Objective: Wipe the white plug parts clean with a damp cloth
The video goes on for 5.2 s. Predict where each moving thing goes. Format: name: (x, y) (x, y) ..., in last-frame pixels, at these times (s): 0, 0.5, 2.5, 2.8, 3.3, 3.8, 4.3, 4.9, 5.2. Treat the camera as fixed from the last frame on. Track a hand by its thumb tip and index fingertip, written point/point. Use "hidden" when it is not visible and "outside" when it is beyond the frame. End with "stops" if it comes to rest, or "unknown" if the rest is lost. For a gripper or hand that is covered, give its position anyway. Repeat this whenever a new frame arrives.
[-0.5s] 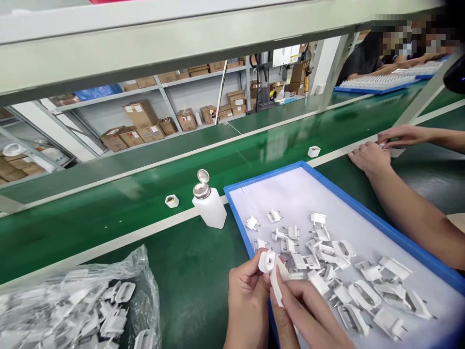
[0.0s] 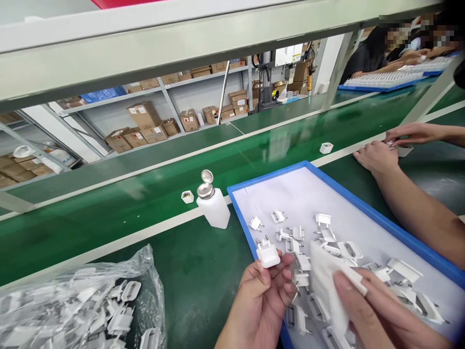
white wiping cloth: hidden hidden hidden hidden hidden (278, 329) (198, 200) stops
white plastic plug part: (267, 254) (284, 260) (290, 221) (280, 216) (260, 207) stops
left hand: (268, 264)/(276, 256) (296, 272)/(284, 251) (295, 231)/(298, 220) (304, 219)/(307, 203) outside/(234, 299) (161, 342)/(155, 335) (151, 337)/(150, 318) outside outside/(226, 326)

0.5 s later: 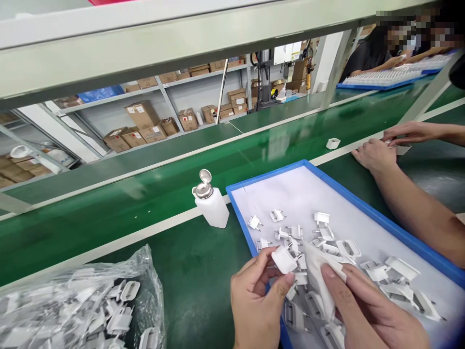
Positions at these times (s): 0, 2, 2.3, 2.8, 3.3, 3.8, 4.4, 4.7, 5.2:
white wiping cloth: hidden hidden hidden hidden (278, 328) (198, 200) (199, 195) (200, 198) outside
white plastic plug part: (284, 259) (290, 220) (280, 215) (259, 207) stops
white plastic plug part: hidden hidden hidden hidden hidden hidden outside outside (224, 348)
left hand: (295, 271)/(284, 251) (295, 230)/(298, 220) (303, 218)/(307, 202) outside/(233, 298) (162, 341)/(155, 334) (152, 336)/(150, 317) outside outside/(226, 325) outside/(227, 334)

